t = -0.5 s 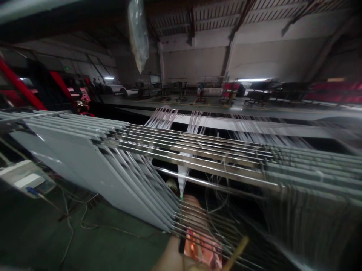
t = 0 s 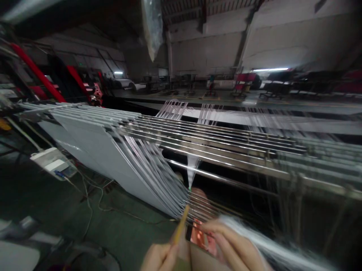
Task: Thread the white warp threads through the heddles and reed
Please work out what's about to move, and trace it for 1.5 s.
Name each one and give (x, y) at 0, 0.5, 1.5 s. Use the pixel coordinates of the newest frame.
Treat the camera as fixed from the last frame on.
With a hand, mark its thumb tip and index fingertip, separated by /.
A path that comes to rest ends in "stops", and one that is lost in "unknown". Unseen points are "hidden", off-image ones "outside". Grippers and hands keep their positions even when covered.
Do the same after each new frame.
bundle of white warp threads: hidden (292, 211) (279, 209)
small bunch of thin grey heddles: (221, 197) (215, 202) (209, 203)

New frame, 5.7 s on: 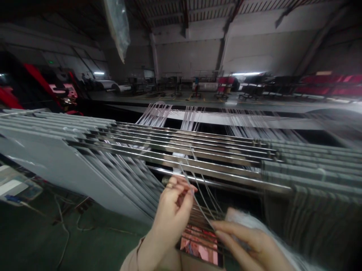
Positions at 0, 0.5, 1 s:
bundle of white warp threads: hidden (249, 213) (264, 233)
small bunch of thin grey heddles: (201, 207) (213, 210) (208, 206)
left hand: (193, 190)/(199, 192) (208, 233)/(227, 252) (192, 188)/(196, 186)

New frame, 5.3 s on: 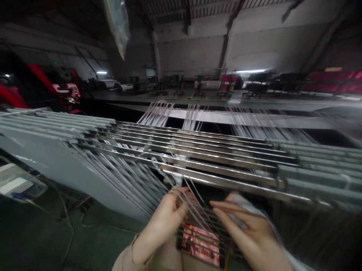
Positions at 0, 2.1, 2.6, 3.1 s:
bundle of white warp threads: (252, 209) hidden hidden (231, 230)
small bunch of thin grey heddles: (193, 207) (211, 204) (200, 211) (198, 203)
left hand: (192, 202)/(194, 194) (186, 202)/(193, 191) (197, 192)/(203, 186) (192, 185)/(197, 184)

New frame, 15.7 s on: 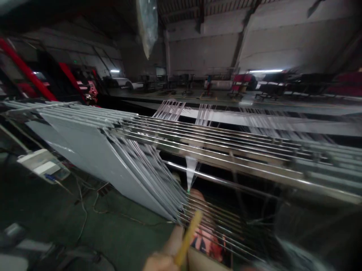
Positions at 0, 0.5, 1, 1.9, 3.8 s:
bundle of white warp threads: hidden hidden (286, 221) (291, 229) (273, 232)
small bunch of thin grey heddles: hidden (200, 208) (212, 208) (215, 206) (208, 204)

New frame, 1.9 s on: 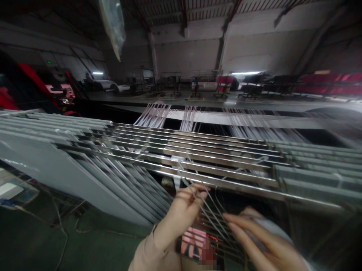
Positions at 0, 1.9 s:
bundle of white warp threads: (271, 228) (256, 234)
small bunch of thin grey heddles: (206, 207) (199, 207)
right hand: (234, 229)/(224, 219) (212, 236)/(196, 230)

